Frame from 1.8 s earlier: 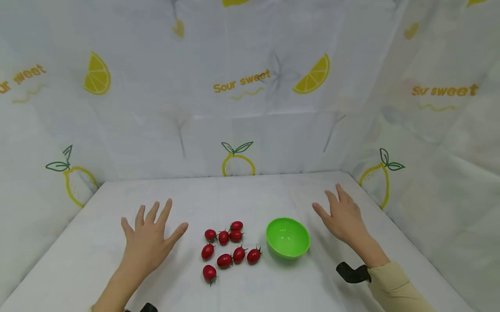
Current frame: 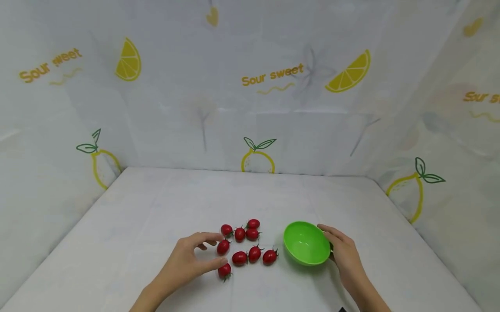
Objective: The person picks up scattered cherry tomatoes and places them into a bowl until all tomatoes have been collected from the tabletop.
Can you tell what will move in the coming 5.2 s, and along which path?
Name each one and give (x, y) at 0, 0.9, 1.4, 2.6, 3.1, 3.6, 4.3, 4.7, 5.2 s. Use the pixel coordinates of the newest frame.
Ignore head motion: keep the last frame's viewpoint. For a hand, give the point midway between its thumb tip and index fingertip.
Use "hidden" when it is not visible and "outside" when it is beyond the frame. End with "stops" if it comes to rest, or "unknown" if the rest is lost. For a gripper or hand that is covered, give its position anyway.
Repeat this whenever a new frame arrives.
red cherry tomato: (224, 270) (224, 270) (225, 267) (225, 269) (228, 255) (246, 237) (288, 236) (292, 237) (299, 250)
left hand: (230, 250) (234, 266) (233, 268) (235, 271) (237, 259) (257, 240) (300, 237) (304, 238) (286, 226)

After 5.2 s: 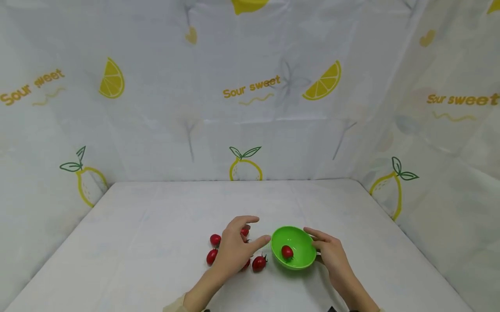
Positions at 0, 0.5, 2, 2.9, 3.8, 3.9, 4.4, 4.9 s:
left hand: (271, 230) (247, 245) (236, 262) (237, 270) (238, 268) (237, 267) (236, 263) (236, 262)

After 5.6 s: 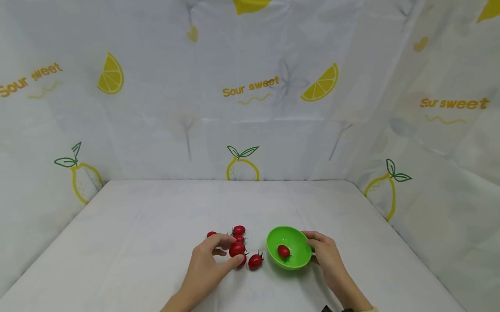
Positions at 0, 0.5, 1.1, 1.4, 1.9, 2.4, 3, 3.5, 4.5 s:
red cherry tomato: (237, 250) (264, 233) (275, 243) (276, 244) (291, 248) stops
left hand: (246, 251) (272, 235) (285, 244) (285, 245) (284, 242) (249, 235) (208, 241) (207, 245) (216, 246)

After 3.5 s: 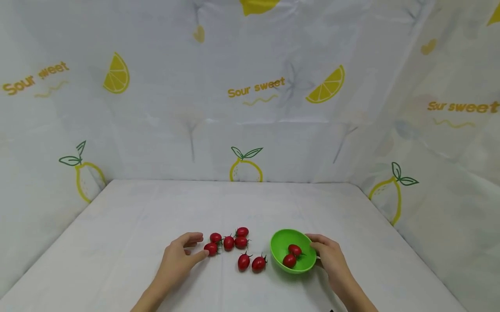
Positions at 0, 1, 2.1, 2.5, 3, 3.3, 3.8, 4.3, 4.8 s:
red cherry tomato: (211, 249) (210, 248) (212, 250) (211, 248) (212, 247) (219, 246) (253, 243) (277, 248) (282, 254)
left hand: (210, 246) (219, 247) (221, 251) (220, 248) (222, 247) (228, 245) (263, 242) (287, 246) (286, 248)

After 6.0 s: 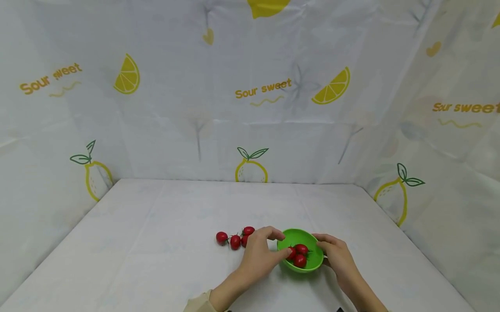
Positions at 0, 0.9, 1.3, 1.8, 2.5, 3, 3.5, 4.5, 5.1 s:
left hand: (294, 244) (295, 242) (296, 243) (287, 238) (255, 246) (255, 249) (254, 251) (258, 256) (259, 258)

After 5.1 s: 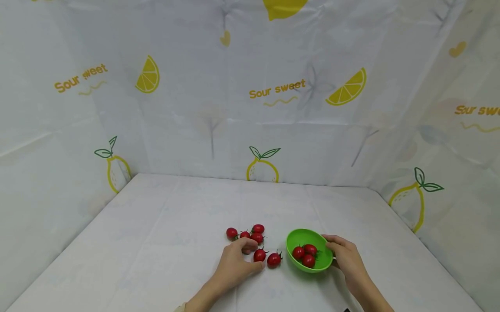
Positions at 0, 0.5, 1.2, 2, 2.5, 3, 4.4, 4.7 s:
red cherry tomato: (259, 256) (259, 254) (257, 250) (255, 240) (262, 233) (281, 236) (298, 250) (298, 250)
left hand: (268, 256) (266, 253) (265, 249) (262, 241) (269, 235) (288, 236) (299, 243) (289, 244)

